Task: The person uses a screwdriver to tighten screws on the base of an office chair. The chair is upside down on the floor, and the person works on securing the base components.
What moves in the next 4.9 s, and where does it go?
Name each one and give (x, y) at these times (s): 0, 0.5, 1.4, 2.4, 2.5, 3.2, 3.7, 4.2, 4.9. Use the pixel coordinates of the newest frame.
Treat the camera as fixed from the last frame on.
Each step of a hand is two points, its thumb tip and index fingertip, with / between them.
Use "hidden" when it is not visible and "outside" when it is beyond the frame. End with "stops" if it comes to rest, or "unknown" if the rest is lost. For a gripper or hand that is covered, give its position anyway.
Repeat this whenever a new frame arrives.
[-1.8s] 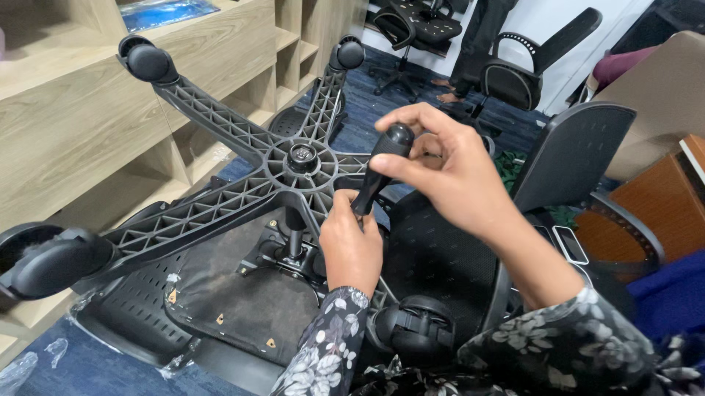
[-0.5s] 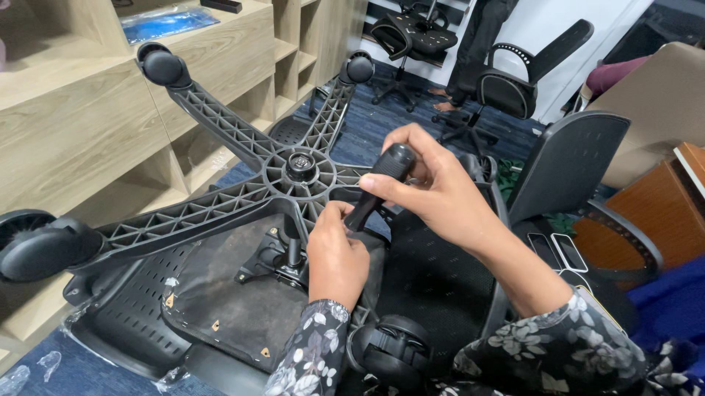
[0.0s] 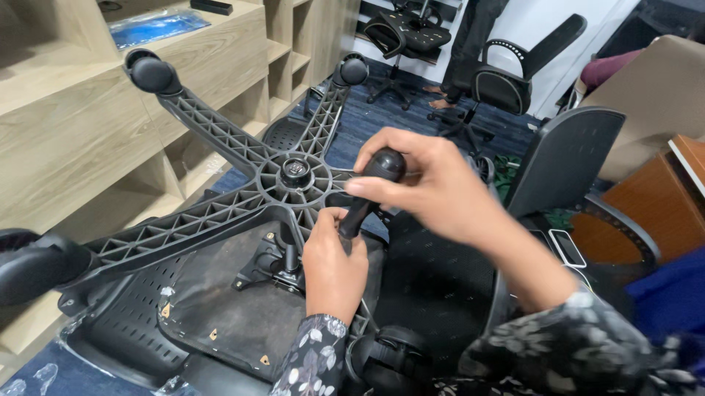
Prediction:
black-handled screwdriver: (365, 202) (357, 201) (360, 195) (356, 189) (358, 188) (362, 192) (359, 197) (357, 198) (345, 219)
left hand: (354, 233)/(346, 219) (351, 228)/(342, 216) (354, 223)/(346, 221) (355, 227)/(346, 223) (354, 227)/(346, 224) (352, 251)/(323, 205) (362, 266)/(304, 221) (379, 282)/(325, 215) (372, 284)/(337, 239)
right hand: (358, 190)/(364, 177) (379, 200)/(341, 140) (349, 176)/(369, 153) (375, 181)/(346, 126) (377, 169)/(351, 132) (379, 174)/(355, 144) (378, 192)/(353, 144) (338, 168)/(360, 150) (364, 200)/(326, 158)

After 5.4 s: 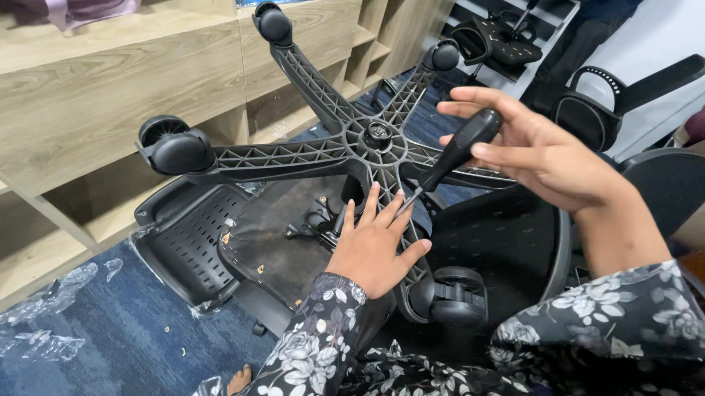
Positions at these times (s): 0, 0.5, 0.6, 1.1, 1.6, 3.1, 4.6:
left hand: (426, 245)/(407, 204) (400, 217)/(396, 207) (398, 216)/(399, 209) (411, 208)/(399, 208) (403, 205)/(413, 203) (421, 190)/(419, 173) (435, 184)/(434, 161)
right hand: (470, 146)/(462, 102) (451, 163)/(453, 110) (466, 166)/(456, 97) (427, 138)/(447, 122) (449, 146)/(451, 93) (467, 142)/(465, 112) (464, 140)/(476, 122)

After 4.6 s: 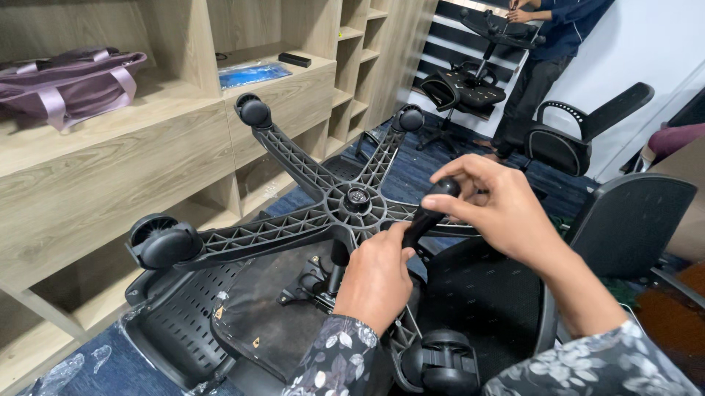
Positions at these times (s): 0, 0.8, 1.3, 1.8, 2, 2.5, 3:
black-handled screwdriver: (424, 220) (416, 215) (419, 227) (416, 227) (417, 231) (412, 233) (412, 231)
right hand: (430, 206)/(439, 185) (435, 214)/(425, 183) (420, 211)/(427, 181) (435, 217)/(437, 189) (420, 225)/(437, 195) (398, 235)/(429, 207) (412, 233)/(400, 201)

